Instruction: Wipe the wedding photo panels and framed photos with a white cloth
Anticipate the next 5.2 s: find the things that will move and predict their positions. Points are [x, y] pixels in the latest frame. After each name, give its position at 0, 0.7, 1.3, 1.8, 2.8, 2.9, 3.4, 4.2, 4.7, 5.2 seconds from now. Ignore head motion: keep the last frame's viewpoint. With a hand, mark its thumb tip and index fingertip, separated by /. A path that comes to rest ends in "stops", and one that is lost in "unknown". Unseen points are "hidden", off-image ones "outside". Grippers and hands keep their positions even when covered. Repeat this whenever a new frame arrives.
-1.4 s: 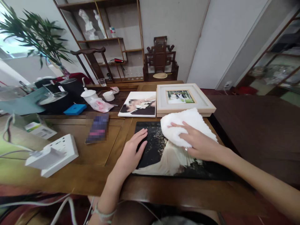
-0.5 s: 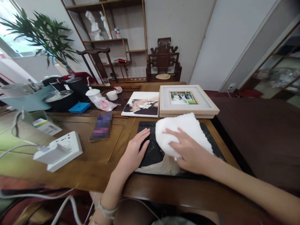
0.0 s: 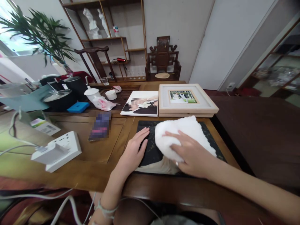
white fluffy cloth: [183, 137] [182, 159] [171, 145] [186, 141] [213, 131] [212, 130] [215, 177] [208, 173] [192, 127] [185, 155]
right hand: [178, 159]/[167, 151] [179, 201]/[169, 193] [165, 176]/[156, 167] [186, 159]/[178, 154] [207, 129]/[206, 132] [206, 128]/[205, 131] [232, 219]/[214, 214] [222, 212]/[204, 209] [185, 139]/[177, 138] [187, 191]/[170, 182]

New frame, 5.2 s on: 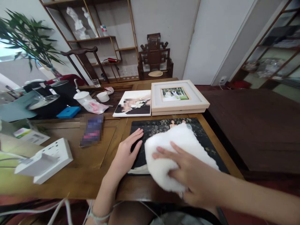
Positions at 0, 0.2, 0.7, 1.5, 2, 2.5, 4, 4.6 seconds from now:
white fluffy cloth: [177, 154] [169, 125] [174, 172] [166, 164] [145, 126] [195, 130] hidden [252, 126]
large wedding photo panel with stand: [172, 146] [172, 146] [172, 146] [172, 146] [172, 146] [172, 146] [245, 107] [183, 136]
left hand: [142, 141]/[146, 134] [142, 142]/[146, 135] [141, 141]/[146, 134] [137, 139]/[143, 133] [142, 143]/[146, 139] [140, 140]/[134, 130] [142, 146]/[130, 137] [130, 137]/[130, 134]
right hand: [180, 190]/[164, 182] [165, 140]/[154, 138] [171, 218]/[165, 211] [179, 209]/[161, 201] [131, 130]/[136, 134] [187, 133]/[186, 139] unknown

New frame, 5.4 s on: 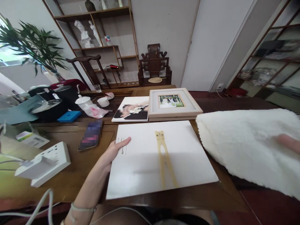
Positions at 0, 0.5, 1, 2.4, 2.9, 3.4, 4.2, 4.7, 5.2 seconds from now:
white fluffy cloth: [251, 145] hidden hidden [192, 135] [189, 131] [209, 119] [187, 139] [188, 134] [202, 172]
left hand: [132, 140]/[134, 139] [137, 139]/[133, 140] [138, 139]/[128, 145] [134, 147]/[137, 137] [133, 146]/[137, 137] [134, 147]/[138, 137] [130, 146]/[136, 137] stops

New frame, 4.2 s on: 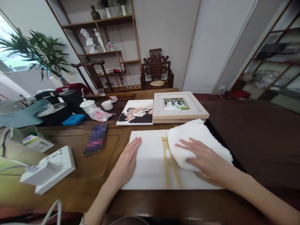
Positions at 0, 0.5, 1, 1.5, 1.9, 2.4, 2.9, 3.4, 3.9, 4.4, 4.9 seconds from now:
white fluffy cloth: [197, 143] [197, 138] [216, 180] [193, 134] [218, 185] [182, 137] [185, 153] [200, 157] [197, 140] [188, 135] [167, 131]
right hand: [201, 166]/[186, 166] [199, 159]/[187, 156] [233, 214]/[208, 206] [195, 152]/[181, 146] [233, 212]/[203, 200] [180, 153]/[166, 146] [193, 179]/[178, 176] [214, 185]/[187, 176] [191, 140]/[181, 132] [183, 135]/[175, 134] [160, 131]/[158, 132]

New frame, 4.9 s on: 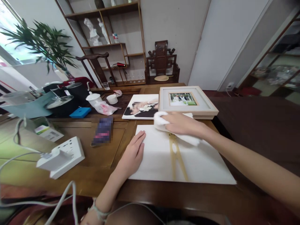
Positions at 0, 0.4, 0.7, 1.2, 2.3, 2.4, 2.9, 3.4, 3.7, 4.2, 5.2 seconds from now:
white fluffy cloth: [174, 126] [151, 125] [175, 128] [174, 166] [171, 132] [166, 137] [178, 161] [214, 126] [207, 135] [209, 147] [203, 135]
right hand: [168, 125]/[165, 126] [143, 127]/[143, 129] [171, 136]/[160, 134] [160, 199]/[156, 191] [162, 148]/[153, 142] [156, 153]/[148, 147] [193, 183]/[173, 183] [231, 144]/[222, 145] [207, 155]/[194, 154] [222, 171]/[204, 169] [200, 149]/[187, 144]

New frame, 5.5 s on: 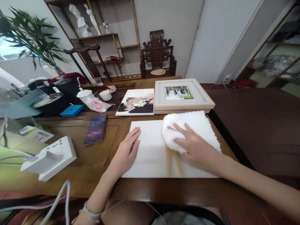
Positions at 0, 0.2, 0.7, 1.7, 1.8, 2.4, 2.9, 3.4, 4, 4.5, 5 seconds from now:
white fluffy cloth: [190, 132] [197, 170] [182, 127] [169, 134] [170, 157] [163, 121] [166, 159] [154, 157] [153, 122] [206, 125] [195, 125]
left hand: [140, 141]/[143, 131] [140, 140]/[142, 131] [139, 140]/[143, 131] [139, 140]/[141, 131] [139, 140]/[141, 131] [139, 140]/[142, 130] [139, 140]/[142, 131] [130, 137]/[134, 126] [141, 141]/[145, 136] stops
right hand: [185, 150]/[171, 145] [194, 196]/[190, 204] [175, 140]/[162, 133] [155, 156]/[149, 150] [152, 184]/[149, 173] [152, 136]/[145, 132] [166, 188]/[156, 182] [151, 188]/[144, 187] [147, 132]/[142, 131] [199, 134]/[185, 131] [196, 142]/[183, 141]

